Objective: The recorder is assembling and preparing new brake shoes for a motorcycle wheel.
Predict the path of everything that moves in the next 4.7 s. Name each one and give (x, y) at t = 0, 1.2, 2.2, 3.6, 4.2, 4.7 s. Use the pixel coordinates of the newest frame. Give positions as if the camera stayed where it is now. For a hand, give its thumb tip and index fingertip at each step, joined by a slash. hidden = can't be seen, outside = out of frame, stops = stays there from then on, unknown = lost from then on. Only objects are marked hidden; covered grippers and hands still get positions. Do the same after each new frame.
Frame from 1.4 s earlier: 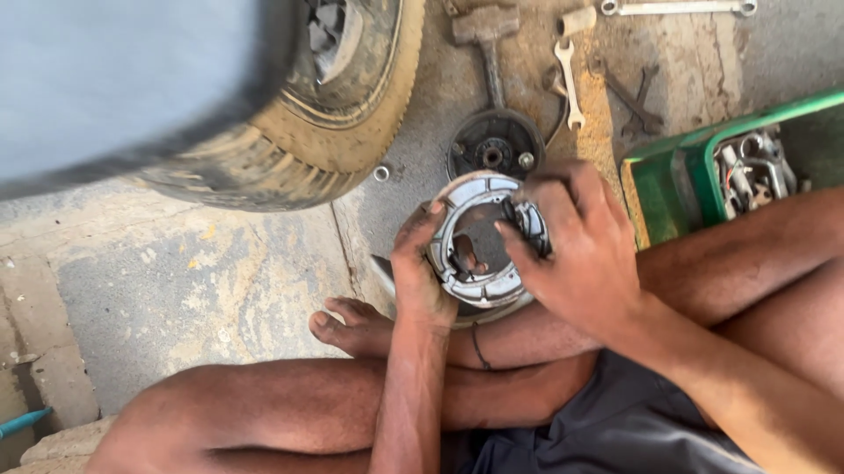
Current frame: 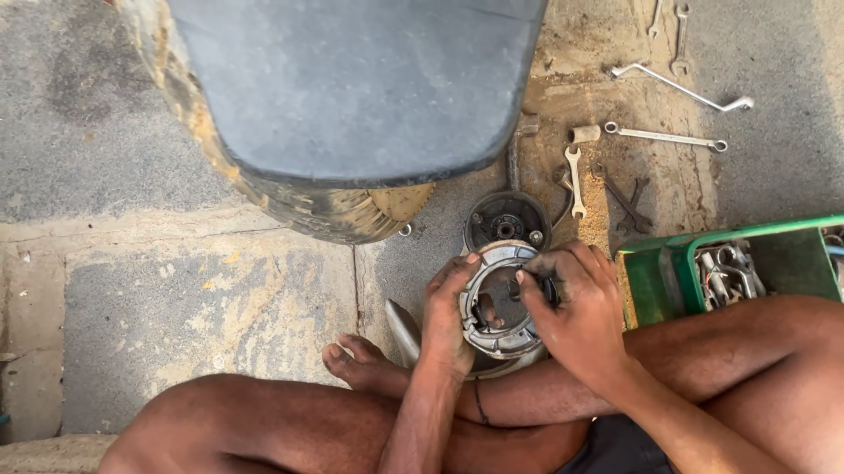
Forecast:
left hand: (475, 259)/(490, 264) (461, 256)/(484, 254) (467, 253)/(483, 260) (484, 261)/(486, 259) (504, 269)/(495, 257) (517, 272)/(527, 271)
right hand: (528, 277)/(535, 270) (518, 285)/(530, 271) (524, 275)/(538, 267) (535, 275)/(539, 273) (542, 265)/(542, 260) (548, 261)/(545, 262)

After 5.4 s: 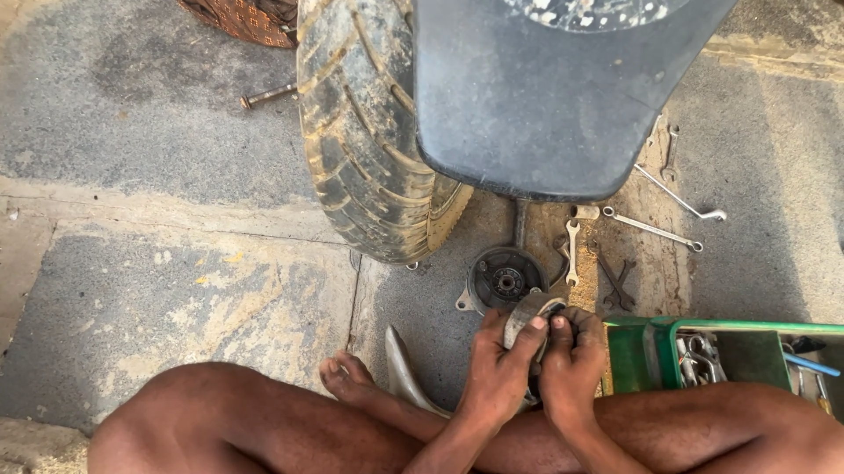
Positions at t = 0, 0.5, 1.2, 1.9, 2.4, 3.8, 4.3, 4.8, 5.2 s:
left hand: (537, 323)/(544, 317) (525, 320)/(540, 322) (518, 312)/(536, 320) (527, 321)/(539, 325) (507, 311)/(524, 318) (525, 310)/(519, 300) (526, 311)/(531, 307) (521, 310)/(526, 306) (490, 306)/(509, 306)
right hand: (560, 320)/(557, 318) (556, 323)/(559, 322) (559, 312)/(560, 314) (546, 321)/(549, 322) (547, 314)/(542, 317) (547, 304)/(536, 307) (547, 305)/(539, 311) (544, 304)/(535, 309) (529, 304)/(528, 305)

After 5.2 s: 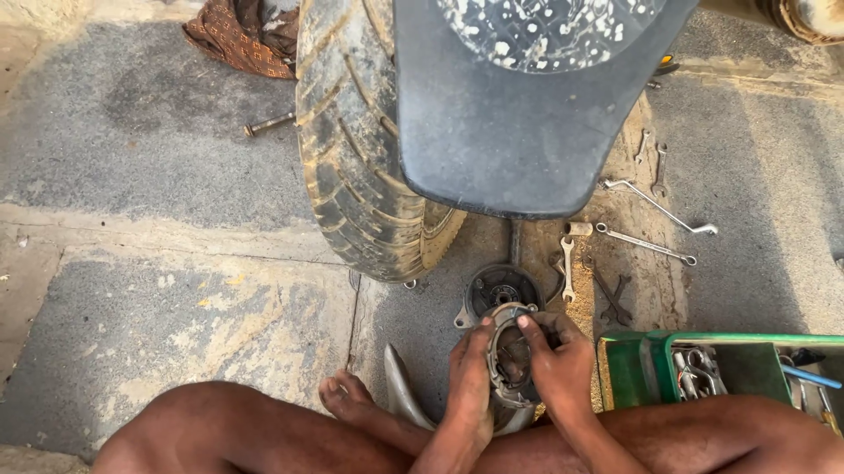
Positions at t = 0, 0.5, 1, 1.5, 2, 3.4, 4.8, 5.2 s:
left hand: (486, 323)/(504, 323) (462, 324)/(497, 321) (463, 324)/(495, 315) (478, 325)/(503, 322) (499, 323)/(513, 327) (494, 315)/(499, 320) (491, 314)/(481, 323) (488, 314)/(478, 326)
right hand: (524, 322)/(524, 323) (526, 331)/(532, 320) (522, 336)/(530, 321) (533, 332)/(538, 327) (536, 333)/(540, 328) (547, 322)/(550, 322) (555, 319)/(554, 310) (556, 328)/(558, 316)

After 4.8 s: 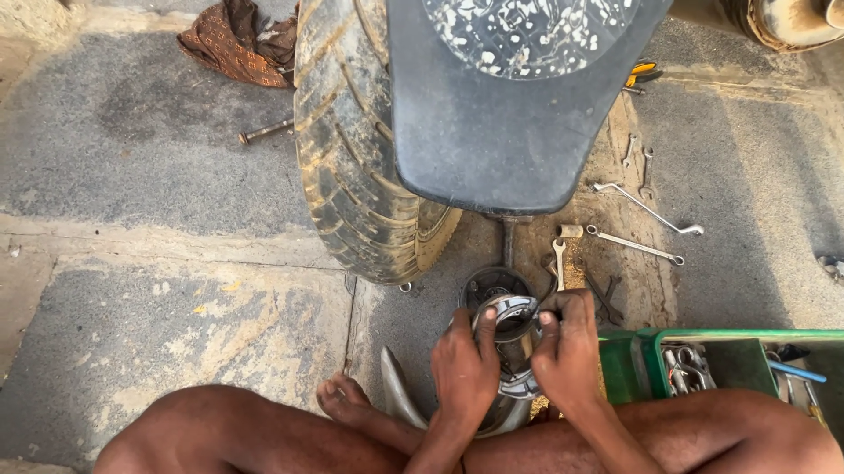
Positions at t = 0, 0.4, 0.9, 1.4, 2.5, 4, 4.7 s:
pair of silver brake shoes with springs: (510, 346) (512, 349) (515, 352) (518, 370) (509, 366) (519, 366) (523, 370)
left hand: (488, 312)/(478, 322) (485, 312)/(475, 324) (490, 324)/(477, 335) (496, 333)/(482, 348) (487, 325)/(477, 352) (497, 327)/(483, 347) (507, 333)/(489, 351)
right hand: (551, 316)/(549, 307) (551, 324)/(553, 313) (544, 325)/(542, 314) (532, 341)/(527, 325) (517, 349)/(523, 332) (525, 341)/(529, 327) (534, 343)/(536, 335)

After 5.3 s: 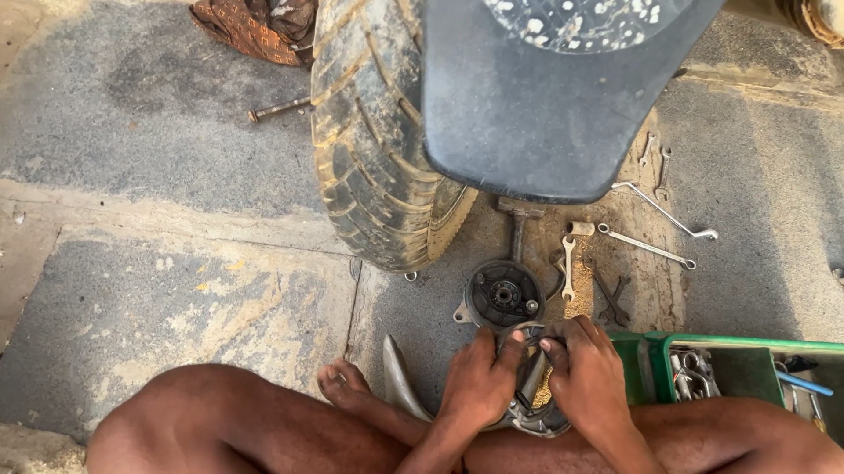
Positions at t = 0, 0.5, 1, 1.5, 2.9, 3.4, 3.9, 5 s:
pair of silver brake shoes with springs: (533, 379) (538, 379) (535, 380) (530, 373) (524, 357) stops
left hand: (518, 333)/(500, 354) (525, 344)/(501, 350) (528, 349)/(503, 355) (524, 338)/(501, 353) (515, 330)/(497, 345) (514, 333)/(493, 344) (518, 335)/(493, 342) (508, 326)/(497, 337)
right hand: (551, 342)/(554, 337) (555, 343)/(557, 332) (550, 344)/(553, 337) (542, 339)/(550, 337) (535, 342)/(543, 321) (540, 344)/(549, 325) (543, 338)/(546, 331) (550, 330)/(555, 327)

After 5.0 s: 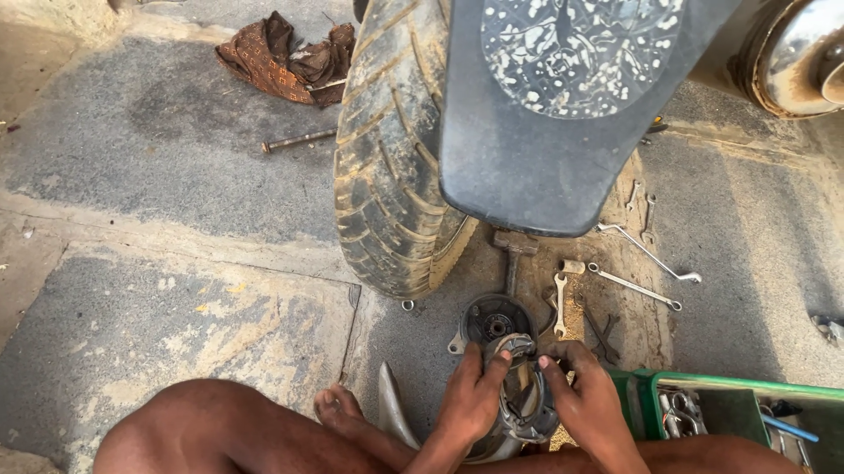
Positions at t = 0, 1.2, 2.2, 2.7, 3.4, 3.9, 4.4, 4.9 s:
pair of silver brake shoes with springs: (522, 387) (507, 375) (512, 384) (525, 393) stops
left hand: (502, 353)/(491, 365) (494, 349)/(479, 354) (500, 354)/(481, 357) (523, 373)/(497, 377) (525, 372)/(499, 375) (525, 375)/(500, 377) (516, 369)/(498, 369) (510, 368)/(503, 365)
right hand: (543, 358)/(547, 357) (536, 378)/(542, 359) (543, 373)/(552, 365) (538, 374)/(546, 363) (544, 371)/(552, 360) (540, 368)/(546, 363) (541, 366)/(549, 362) (547, 370)/(530, 357)

